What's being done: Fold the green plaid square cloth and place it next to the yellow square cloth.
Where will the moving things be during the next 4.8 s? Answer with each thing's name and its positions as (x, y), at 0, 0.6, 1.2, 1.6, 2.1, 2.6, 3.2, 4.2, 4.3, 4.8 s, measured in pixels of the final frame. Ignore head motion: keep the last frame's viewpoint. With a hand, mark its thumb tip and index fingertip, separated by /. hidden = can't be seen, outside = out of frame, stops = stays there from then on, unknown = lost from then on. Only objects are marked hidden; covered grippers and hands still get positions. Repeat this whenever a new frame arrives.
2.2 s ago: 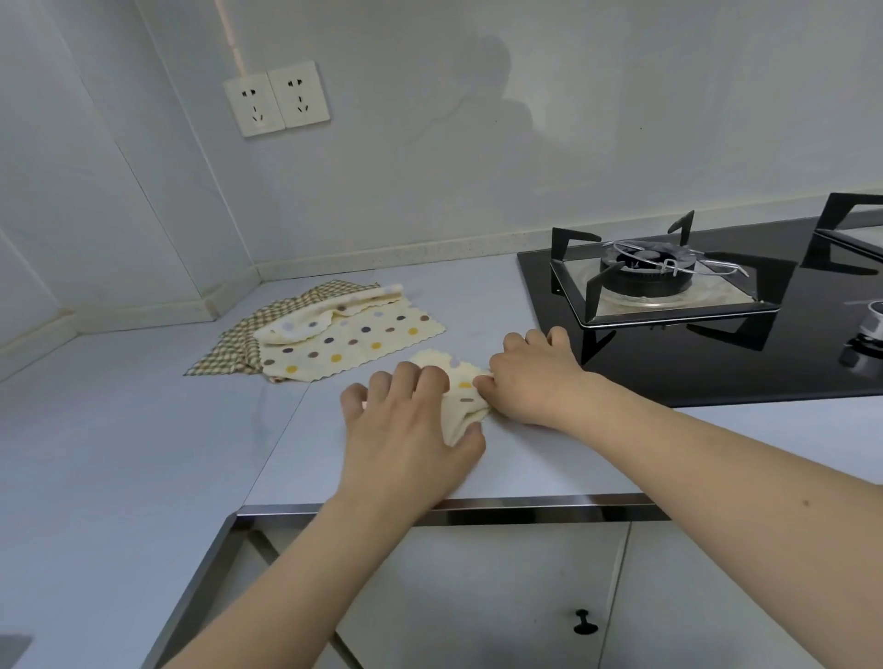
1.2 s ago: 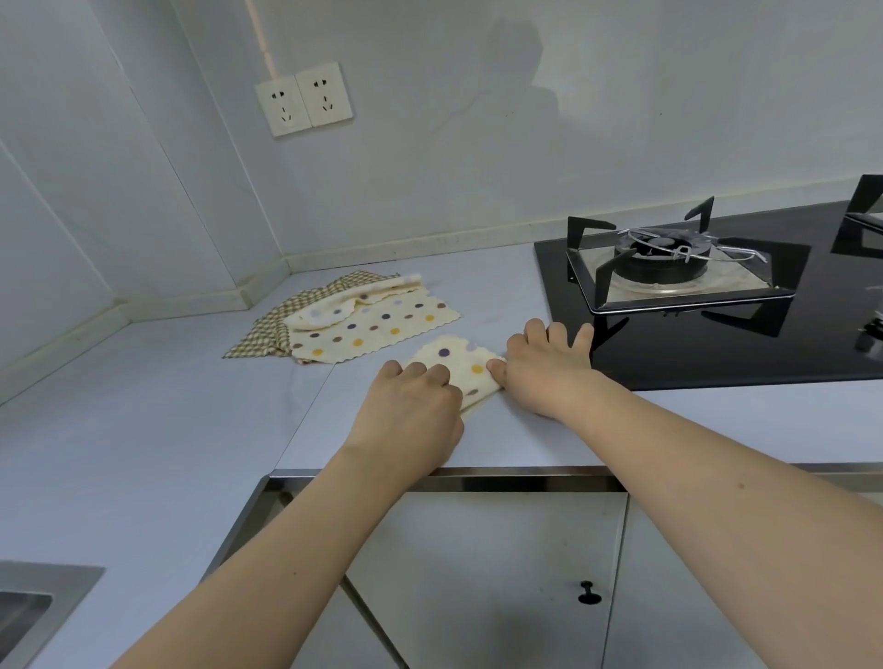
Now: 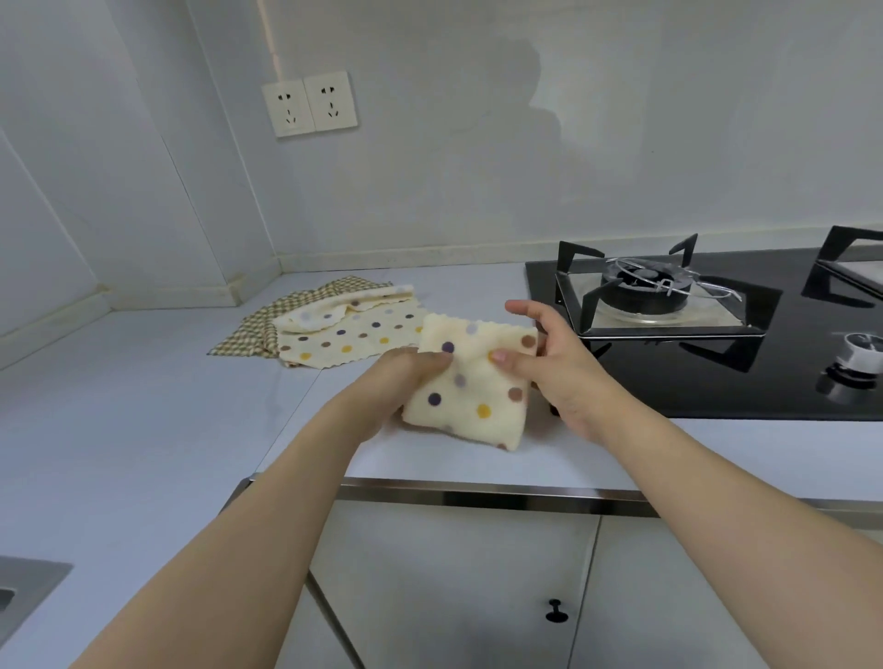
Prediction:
cream polka-dot cloth: (473, 381) (505, 324) (537, 249) (696, 193) outside outside outside outside outside outside
left hand: (454, 355)/(455, 365) (458, 251)/(472, 282) (483, 168)/(494, 199) (659, 73)/(664, 109) outside outside outside outside outside outside
right hand: (490, 360)/(500, 310) (549, 261)/(524, 299) (567, 156)/(559, 186) (770, 71)/(746, 123) outside outside outside outside outside outside

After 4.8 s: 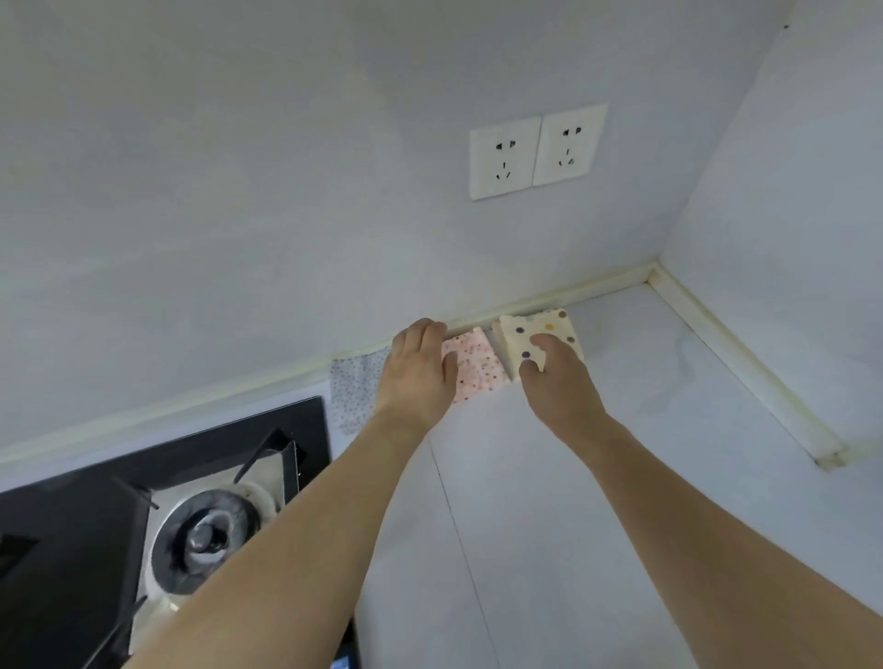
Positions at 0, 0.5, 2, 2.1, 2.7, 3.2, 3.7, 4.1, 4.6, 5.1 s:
left hand: (446, 354)/(441, 331) (152, 469)/(155, 425) outside outside outside outside outside outside outside outside
right hand: (529, 360)/(532, 336) (239, 476)/(260, 423) outside outside outside outside outside outside outside outside

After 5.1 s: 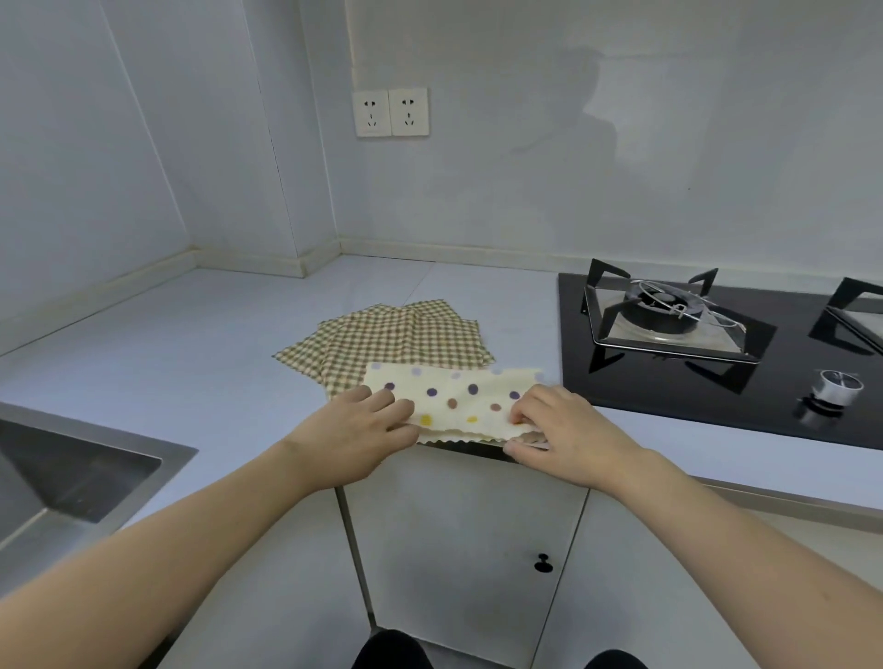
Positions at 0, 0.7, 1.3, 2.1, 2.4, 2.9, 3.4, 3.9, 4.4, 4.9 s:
cream polka-dot cloth: (455, 401) (460, 398) (456, 339) (481, 327) (487, 325) (464, 337) (456, 339) (443, 349) stops
left hand: (386, 425)/(393, 433) (397, 422)/(393, 416) (407, 279)/(394, 297) (404, 289)/(393, 300) (403, 294)/(390, 298) (368, 292)/(382, 297) (382, 301)/(396, 304) (389, 328)/(395, 320) (394, 340)/(394, 335) (393, 330)/(377, 328)
right hand: (507, 444)/(511, 422) (489, 448)/(503, 413) (549, 323)/(552, 329) (586, 275)/(586, 306) (594, 267)/(592, 300) (554, 275)/(552, 287) (526, 307)/(521, 311) (515, 324)/(516, 326) stops

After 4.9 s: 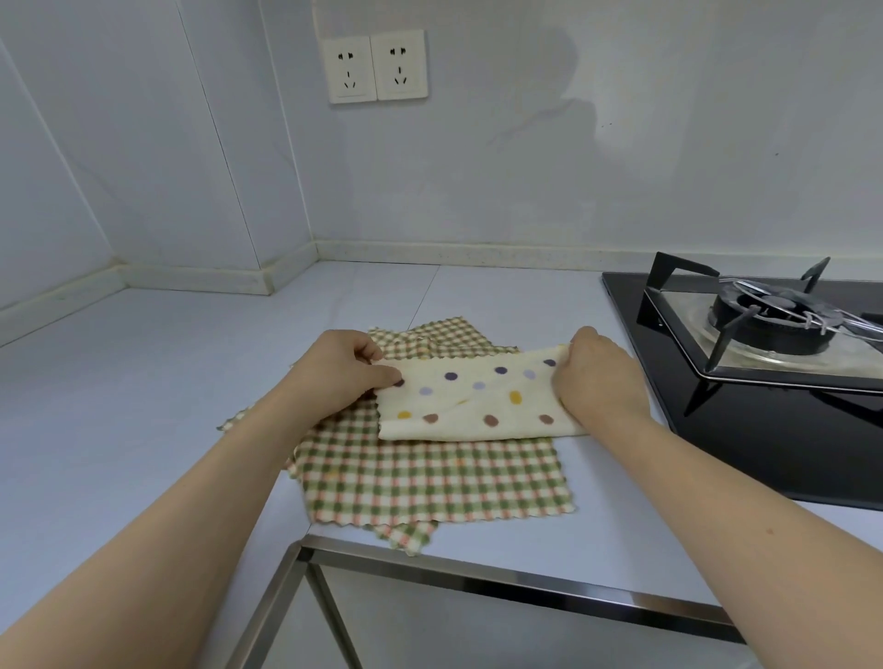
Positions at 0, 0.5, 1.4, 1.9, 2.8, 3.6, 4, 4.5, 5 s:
cream polka-dot cloth: (481, 396) (492, 397) (480, 402) (485, 401) (492, 404) (503, 389) (481, 395) (537, 390) (556, 399)
left hand: (405, 376)/(380, 374) (394, 364)/(394, 364) (462, 392)/(459, 392) (495, 454)/(466, 403) (428, 375)/(422, 357) (346, 389)/(411, 384) (402, 387)/(427, 369) (517, 344)/(514, 342) (542, 340)/(536, 354)
right hand: (579, 356)/(581, 357) (564, 348)/(576, 361) (493, 364)/(505, 359) (504, 394)/(523, 347) (482, 417)/(522, 364) (413, 446)/(418, 437) (496, 399)/(488, 384) (563, 363)/(569, 371) (620, 396)/(620, 399)

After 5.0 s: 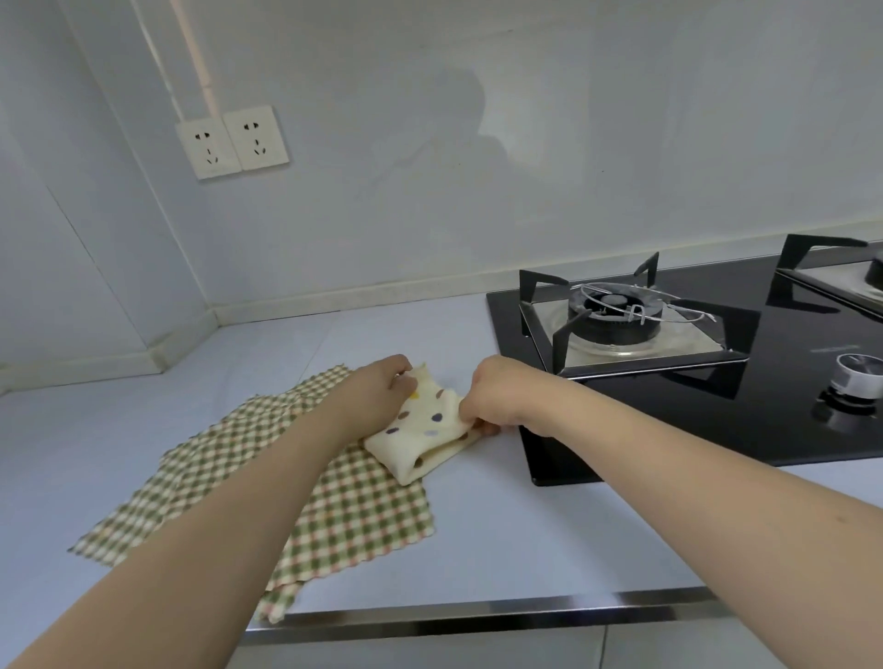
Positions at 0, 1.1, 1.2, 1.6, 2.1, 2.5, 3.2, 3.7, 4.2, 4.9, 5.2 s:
cream polka-dot cloth: (424, 428) (423, 427) (423, 430) (431, 409) (420, 415) (418, 427) (415, 412) (433, 327) (469, 266) (684, 158) outside
left hand: (408, 373)/(407, 387) (392, 374)/(392, 376) (400, 389)/(389, 373) (417, 454)/(409, 449) (422, 471)/(409, 435) (383, 415)/(364, 431) (387, 386)/(391, 384) (381, 287)/(395, 299) (425, 229)/(436, 245) (660, 40)/(657, 67) outside
right hand: (473, 414)/(473, 417) (445, 416)/(455, 408) (445, 417)/(458, 411) (446, 416)/(458, 412) (448, 416)/(457, 414) (449, 412)/(460, 406) (443, 420)/(446, 422) (466, 269)/(449, 281) (525, 219)/(515, 236) (787, 49)/(756, 98) outside

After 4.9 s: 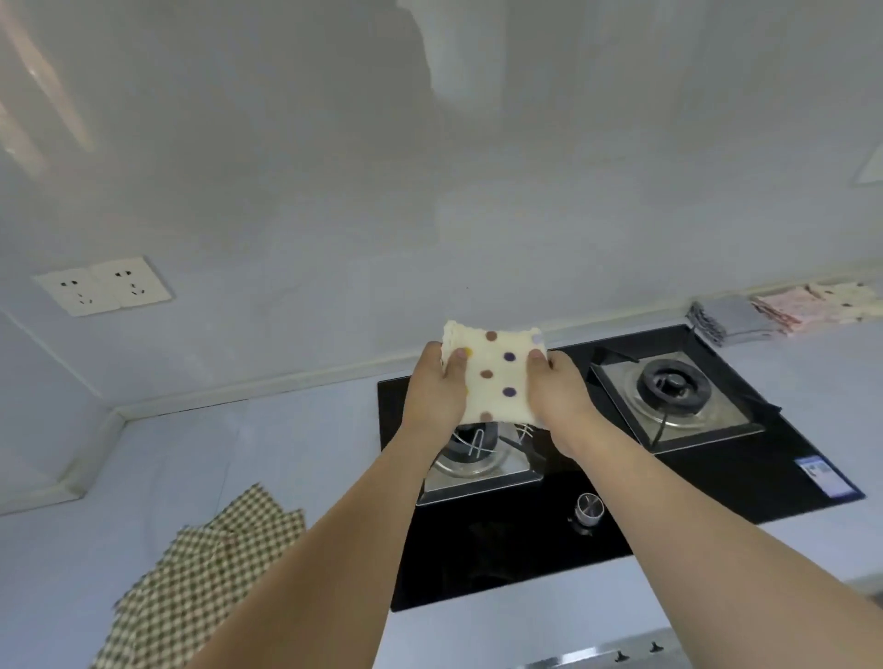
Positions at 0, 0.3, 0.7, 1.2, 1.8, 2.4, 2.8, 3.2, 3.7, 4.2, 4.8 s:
cream polka-dot cloth: (494, 374) (639, 365) (781, 339) (879, 293) (841, 306) (853, 300) (853, 300) (853, 300) hidden hidden hidden
left hand: (458, 346)/(460, 355) (620, 342)/(628, 352) (770, 314)/(760, 320) (877, 275)/(882, 277) (841, 273)/(835, 278) (840, 276)/(828, 270) (741, 281)/(730, 270) (620, 309)/(605, 294) (393, 366)/(384, 348) (223, 516)/(220, 493) (207, 586)/(210, 566)
right hand: (541, 348)/(530, 358) (711, 331)/(693, 344) (866, 323)/(851, 321) outside outside outside (798, 285)/(786, 258) (679, 314)/(663, 286) (463, 360)/(450, 332) (289, 485)/(279, 453) (261, 549)/(256, 529)

